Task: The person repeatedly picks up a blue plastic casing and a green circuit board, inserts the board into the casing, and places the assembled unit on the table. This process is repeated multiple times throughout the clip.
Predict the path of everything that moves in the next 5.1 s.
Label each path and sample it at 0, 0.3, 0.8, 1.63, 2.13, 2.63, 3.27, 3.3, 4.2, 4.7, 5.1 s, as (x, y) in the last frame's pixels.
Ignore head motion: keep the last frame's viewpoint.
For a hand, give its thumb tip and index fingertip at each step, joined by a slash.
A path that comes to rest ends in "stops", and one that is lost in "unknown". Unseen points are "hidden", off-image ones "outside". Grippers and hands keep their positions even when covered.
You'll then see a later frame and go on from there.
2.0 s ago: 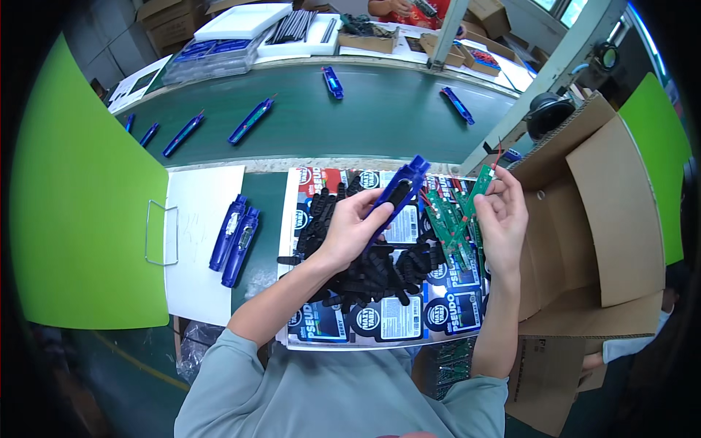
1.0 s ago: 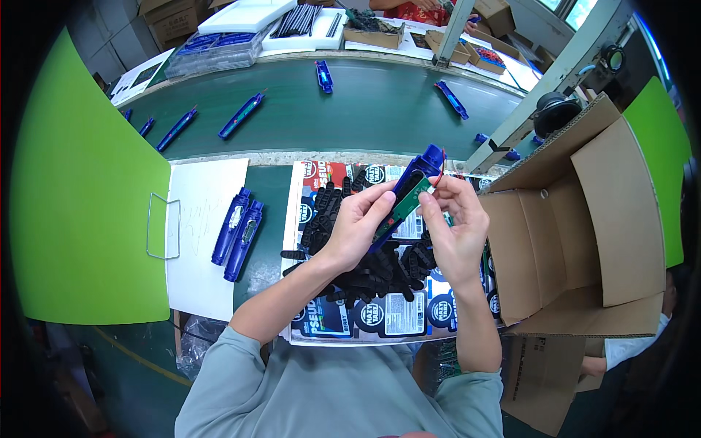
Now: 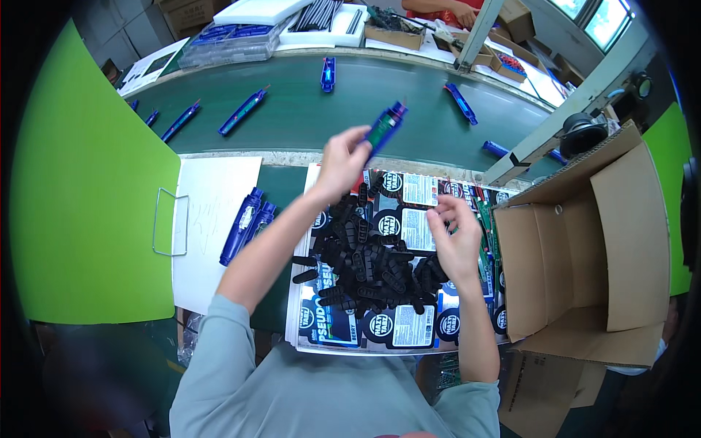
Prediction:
blue plastic casing: (382, 130) (362, 97) (320, 110) stops
blue plastic casing: (261, 221) (261, 221) (261, 221) (259, 249) (278, 224) (403, 218) (424, 226) (421, 221) (417, 216) (417, 219) (423, 225)
green circuit board: (380, 131) (362, 97) (321, 110) stops
green circuit board: hidden hidden hidden hidden hidden hidden hidden hidden (476, 239) (417, 234) (420, 235)
black button strip: hidden hidden (417, 212) (439, 230) (431, 226) (405, 216) (415, 219) (410, 216) (419, 209) (422, 207) (427, 210)
left hand: (367, 142)/(370, 129) (349, 109)/(353, 102) (319, 122)/(319, 114) (258, 251)/(250, 231) (273, 231)/(274, 214) (388, 231)/(393, 210) (397, 227)/(401, 212) (397, 226)/(401, 210) (410, 219)/(417, 202) (401, 214)/(415, 200) (409, 219)/(422, 204)
right hand: (427, 215)/(437, 200) (386, 239)/(384, 224) (425, 207)/(419, 200) (447, 229)/(449, 216) (439, 224)/(445, 213) (415, 216)/(424, 211) (440, 220)/(457, 203) (449, 219)/(463, 202) (494, 222)/(506, 199) (437, 226)/(445, 209) (438, 229)/(444, 212)

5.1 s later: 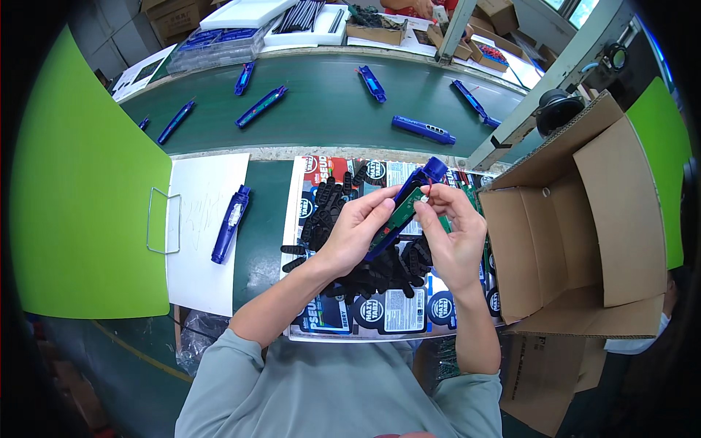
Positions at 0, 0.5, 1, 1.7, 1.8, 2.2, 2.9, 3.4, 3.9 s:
blue plastic casing: (404, 204) (417, 194) (341, 120) (269, 116) stops
blue plastic casing: (423, 130) (423, 130) (423, 130) (423, 130) (423, 130) (426, 118) (414, 156) (396, 206) (466, 265)
green circuit board: (401, 214) (415, 195) (341, 119) (275, 115) (268, 115) stops
left hand: (391, 200)/(404, 186) (403, 212)/(411, 187) (331, 128)/(334, 117) (321, 108)/(329, 95) (350, 119)/(358, 104) (362, 112)/(368, 104) (409, 190)/(417, 176) (386, 222)/(396, 197) (423, 269)/(437, 253)
right hand: (419, 207)/(424, 191) (420, 195)/(448, 172) (428, 204)/(432, 195) (369, 232)/(367, 223) (361, 232)/(360, 225) (383, 207)/(380, 190) (392, 173)/(391, 161) (401, 188)/(405, 181) (402, 185)/(412, 178)

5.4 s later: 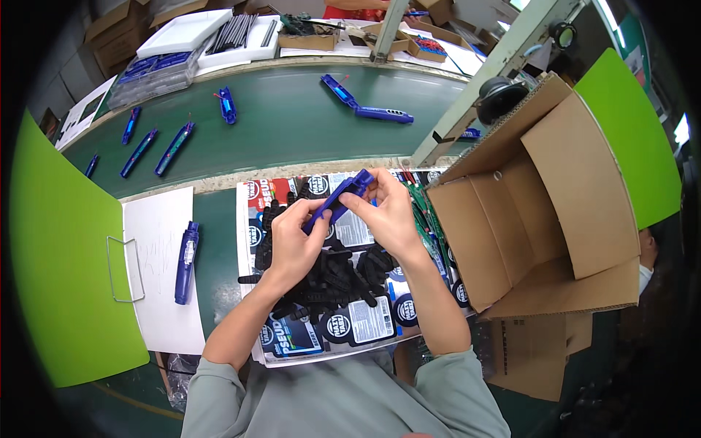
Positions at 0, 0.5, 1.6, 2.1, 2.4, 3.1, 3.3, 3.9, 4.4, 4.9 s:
blue plastic casing: (336, 200) (357, 201) (301, 206) (311, 209) (313, 209) (329, 211) (329, 214) (331, 225) (335, 227) (340, 228)
green circuit board: hidden hidden (348, 216) (286, 235) (293, 232) (307, 237) (310, 236) (316, 256) (317, 257) (327, 250)
black button strip: (343, 198) (355, 196) (323, 186) (332, 191) (333, 191) (346, 189) (346, 190) (347, 192) hidden hidden
left hand: (326, 214)/(327, 204) (344, 211)/(348, 193) (311, 198)/(322, 184) (312, 202)/(331, 188) (314, 201)/(331, 187) (327, 201)/(343, 188) (323, 203)/(340, 189) (326, 205)/(345, 188) (331, 204)/(348, 189) (334, 206)/(352, 191)
right hand: (343, 197)/(355, 184) (377, 190)/(375, 172) (407, 179)/(411, 158) (346, 201)/(349, 183) (348, 199)/(349, 182) (359, 196)/(358, 180) (355, 198)/(354, 180) (363, 204)/(364, 185) (364, 201)/(362, 184) (365, 202)/(370, 182)

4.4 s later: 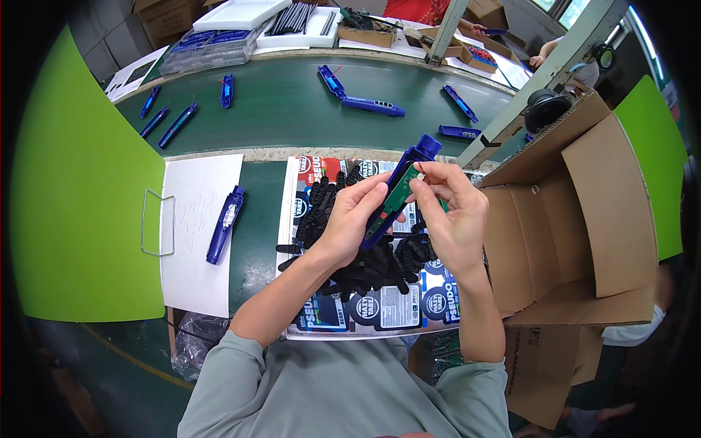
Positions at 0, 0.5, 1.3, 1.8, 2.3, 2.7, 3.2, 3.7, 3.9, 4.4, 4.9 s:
blue plastic casing: (400, 188) (406, 189) (354, 131) (269, 94) (240, 101) stops
blue plastic casing: (372, 106) (372, 106) (372, 106) (372, 106) (372, 106) (357, 70) (422, 139) (406, 169) (418, 175) (421, 172) (402, 174)
green circuit board: (395, 197) (403, 193) (353, 132) (269, 93) (254, 97) (239, 101) stops
black button strip: hidden hidden hidden (352, 184) (362, 177) (406, 190) (402, 161) (414, 181) (404, 180) (378, 179) (383, 182)
left hand: (384, 183)/(400, 173) (387, 185)/(404, 176) (353, 163)/(354, 150) (260, 108)/(259, 103) (283, 103)/(289, 87) (344, 116)/(345, 103) (387, 166)/(395, 166) (396, 186)/(393, 180) (395, 194)/(394, 185) (371, 187)/(374, 188) (377, 193)/(381, 185)
right hand: (417, 182)/(417, 166) (417, 184)/(425, 166) (398, 182)/(414, 157) (362, 189)/(356, 178) (373, 189)/(365, 177) (411, 188)/(415, 179) (415, 156)/(422, 153) (419, 175)/(432, 161) (414, 182)/(426, 170) (461, 207)/(461, 201) (453, 194)/(457, 188)

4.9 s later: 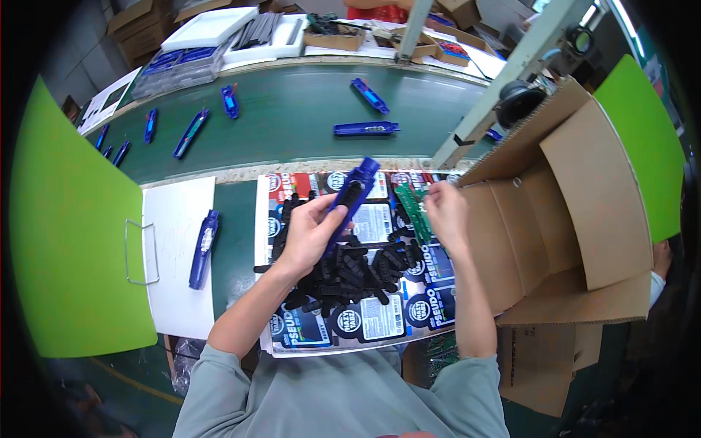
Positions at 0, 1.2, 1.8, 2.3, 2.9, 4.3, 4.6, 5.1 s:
blue plastic casing: (348, 201) (333, 218) (340, 236) (348, 198) (251, 115) (167, 154) stops
blue plastic casing: (366, 129) (366, 129) (366, 129) (366, 129) (366, 129) (377, 173) (391, 187) (367, 189)
green circuit board: hidden (325, 239) (339, 237) (346, 200) (253, 114) (167, 154) stops
black button strip: (352, 195) (368, 196) hidden hidden hidden hidden hidden hidden
black button strip: hidden hidden hidden hidden (340, 215) (383, 175) (387, 189) (363, 184)
left hand: (346, 207)/(350, 198) (345, 205)/(362, 193) (356, 207)/(371, 195) (357, 213)/(364, 195) (246, 124)/(247, 118) (357, 182)/(363, 168) (376, 197)/(375, 191) (352, 198)/(351, 188)
right hand: (428, 198)/(432, 191) (381, 215)/(385, 194) (380, 204)/(390, 183) (368, 192)/(387, 168) (343, 218)/(343, 213) (398, 176)/(402, 167) (396, 187)/(410, 177) (436, 183)/(439, 175)

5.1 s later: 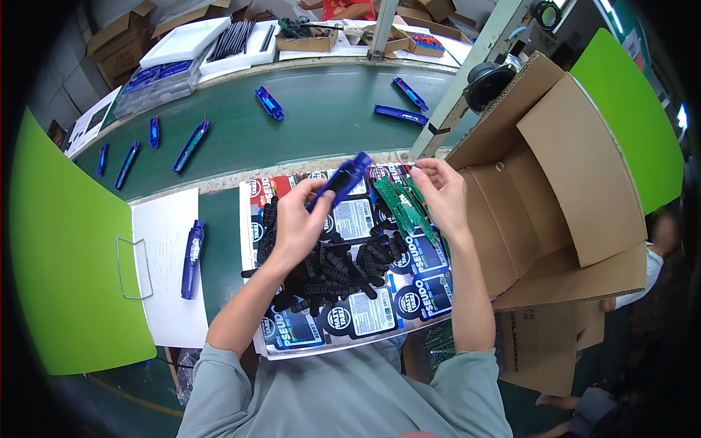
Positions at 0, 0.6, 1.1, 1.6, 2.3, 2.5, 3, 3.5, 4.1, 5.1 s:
blue plastic casing: (338, 183) (333, 191) (331, 195) (325, 200) (328, 205) (326, 209) (329, 207) (344, 204) (300, 152) (227, 144)
green circuit board: hidden hidden hidden (399, 220) (351, 204) (334, 217) (331, 220) (346, 206) (301, 153) (228, 143)
black button strip: (340, 181) (336, 191) (341, 193) (345, 194) (344, 189) (342, 193) (341, 193) hidden hidden hidden
left hand: (330, 195)/(328, 185) (327, 202)/(326, 192) (332, 204)/(332, 196) (338, 204)/(337, 192) (329, 209)/(338, 189) (323, 206)/(336, 193) (322, 206)/(336, 192) (335, 214)/(344, 198) (292, 169)/(295, 156) (315, 123)/(317, 109)
right hand: (412, 173)/(415, 165) (381, 195)/(386, 183) (381, 211)/(392, 198) (390, 209)/(396, 204) (379, 185)/(384, 169) (358, 197)/(361, 182) (351, 201)/(354, 187) (358, 193)/(379, 167) (370, 179)/(379, 163) (356, 209)/(348, 202)

